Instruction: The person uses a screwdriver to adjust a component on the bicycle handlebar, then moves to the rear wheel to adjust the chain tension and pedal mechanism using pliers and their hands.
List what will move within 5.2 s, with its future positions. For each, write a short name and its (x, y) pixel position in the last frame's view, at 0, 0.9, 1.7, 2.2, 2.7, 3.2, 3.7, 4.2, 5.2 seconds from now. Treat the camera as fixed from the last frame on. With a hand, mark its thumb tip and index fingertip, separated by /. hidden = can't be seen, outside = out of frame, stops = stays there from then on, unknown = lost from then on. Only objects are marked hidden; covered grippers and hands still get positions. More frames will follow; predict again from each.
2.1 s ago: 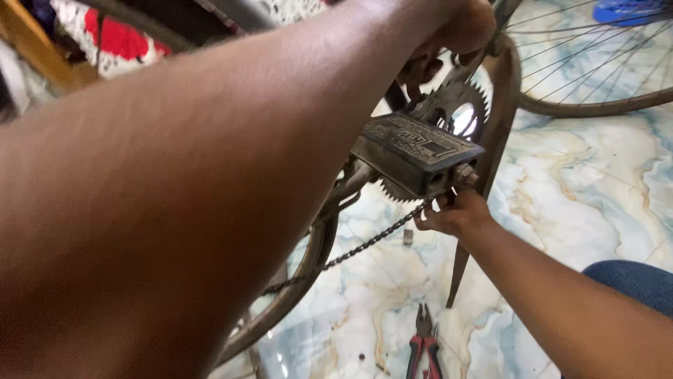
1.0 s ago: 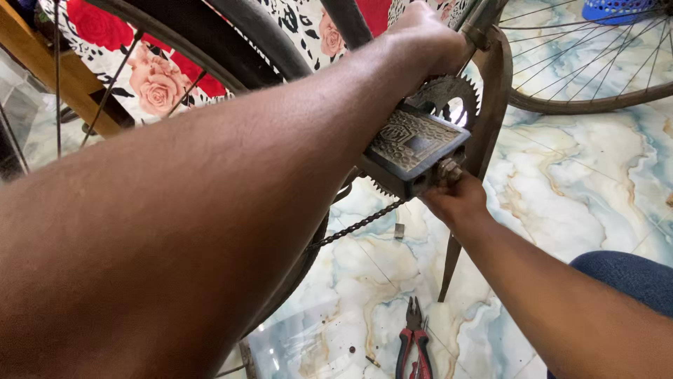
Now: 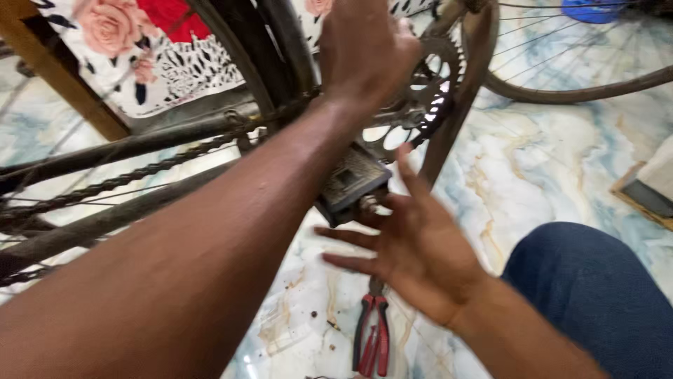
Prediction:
black bicycle pedal on crank: (352, 184) (336, 235) (378, 266) (391, 239) (409, 241) (406, 248) (385, 262) (403, 249) (381, 254)
left hand: (396, 22)/(390, 6) (336, 53)/(341, 26) (375, 202)/(351, 165) (373, 247)/(348, 219) (351, 233)/(331, 210) (348, 259)/(328, 236) (359, 244)/(342, 222) outside outside
right hand: (407, 153)/(342, 195) (327, 228)/(333, 215) (358, 245)/(363, 225) (396, 227)/(409, 246) (411, 223)/(426, 234) (416, 223)/(431, 233) (405, 233)/(421, 240) (405, 233)/(423, 234) (435, 147)/(433, 144)

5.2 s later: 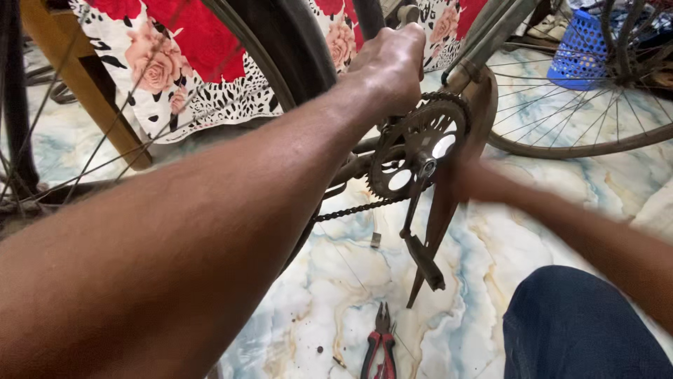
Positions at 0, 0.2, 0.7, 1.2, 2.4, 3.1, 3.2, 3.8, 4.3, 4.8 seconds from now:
black bicycle pedal on crank: (425, 262) (425, 262) (425, 262) (425, 262) (425, 262) (481, 209) (495, 188) (519, 148) (522, 152) (516, 182)
long rusty chain guard: (463, 158) (463, 158) (463, 158) (463, 158) (420, 171) (394, 161) (390, 165) (380, 184) (370, 197) (316, 210)
left hand: (397, 71)/(408, 60) (416, 93)/(406, 65) (413, 106)/(404, 75) (401, 74)/(416, 54) (455, 224)/(411, 222) (404, 205)/(392, 218) (394, 208)/(384, 219) (378, 218)/(367, 218) (340, 251)/(334, 240) (248, 219)/(244, 196)
right hand: (442, 193)/(440, 190) (449, 95)/(439, 78) (430, 111)/(421, 100) (436, 216)/(439, 215) (474, 123)/(427, 149) (474, 214)/(484, 211) (494, 194)/(501, 191) (519, 167)/(527, 155) (512, 178)/(536, 148) (406, 217)/(417, 194)

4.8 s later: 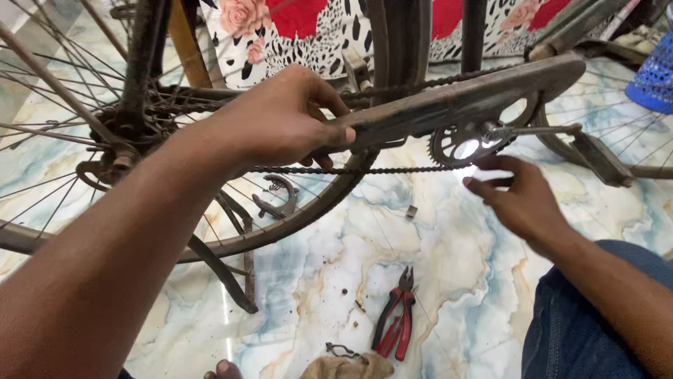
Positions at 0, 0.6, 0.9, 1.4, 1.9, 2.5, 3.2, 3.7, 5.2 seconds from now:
long rusty chain guard: (452, 105) (471, 160) (478, 185) (497, 200) (509, 194) stops
small metal clamp: (341, 350) (341, 350) (341, 350) (341, 350) (341, 350) (341, 350) (352, 217) (361, 213) (362, 205)
left hand: (352, 135)/(345, 121) (407, 244)/(393, 227) (464, 247)/(449, 229) (413, 315)/(408, 283) (343, 267)/(335, 260) (325, 356)/(312, 340) (326, 219)/(333, 215) (317, 197)/(329, 195) (332, 209)/(343, 215)
right hand: (466, 181)/(478, 166) (517, 133)/(463, 148) (539, 131)/(492, 149) (482, 195)/(488, 205) (507, 196)/(566, 184) (351, 330)/(347, 320) (370, 230)/(373, 219) (372, 229)/(373, 211) (374, 208)/(373, 203)

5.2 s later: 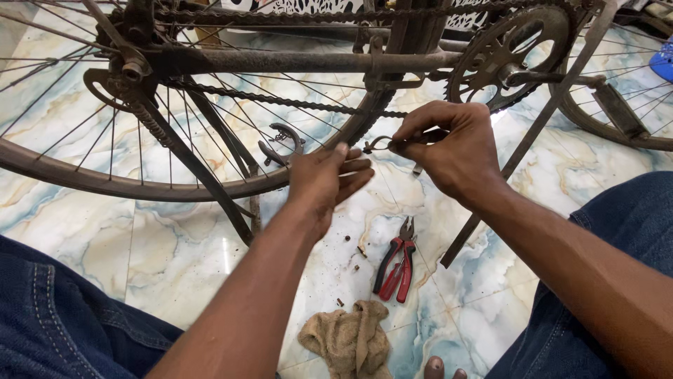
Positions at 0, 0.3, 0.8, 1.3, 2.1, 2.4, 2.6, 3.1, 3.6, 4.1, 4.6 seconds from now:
small metal clamp: (382, 144) (374, 153) (372, 170) (374, 152) (361, 154) (373, 134) (386, 131) (387, 130) (382, 135) (362, 135) (359, 96)
left hand: (352, 146)/(360, 155) (367, 158)/(367, 156) (355, 171)/(359, 174) (341, 156)/(336, 159) (344, 145)/(354, 133) (367, 129)/(364, 115) (372, 132)/(365, 120) (354, 119)/(359, 115) (370, 121)/(367, 120) (359, 114)/(361, 106) (352, 96)/(350, 90)
right hand: (394, 145)/(395, 138) (389, 159)/(387, 159) (380, 172)/(371, 163) (386, 152)/(382, 146) (368, 170)/(369, 161) (383, 145)/(385, 131) (393, 124)/(385, 121) (399, 126)/(390, 122) (394, 128)/(386, 128) (369, 130)/(371, 126) (379, 78)/(368, 80)

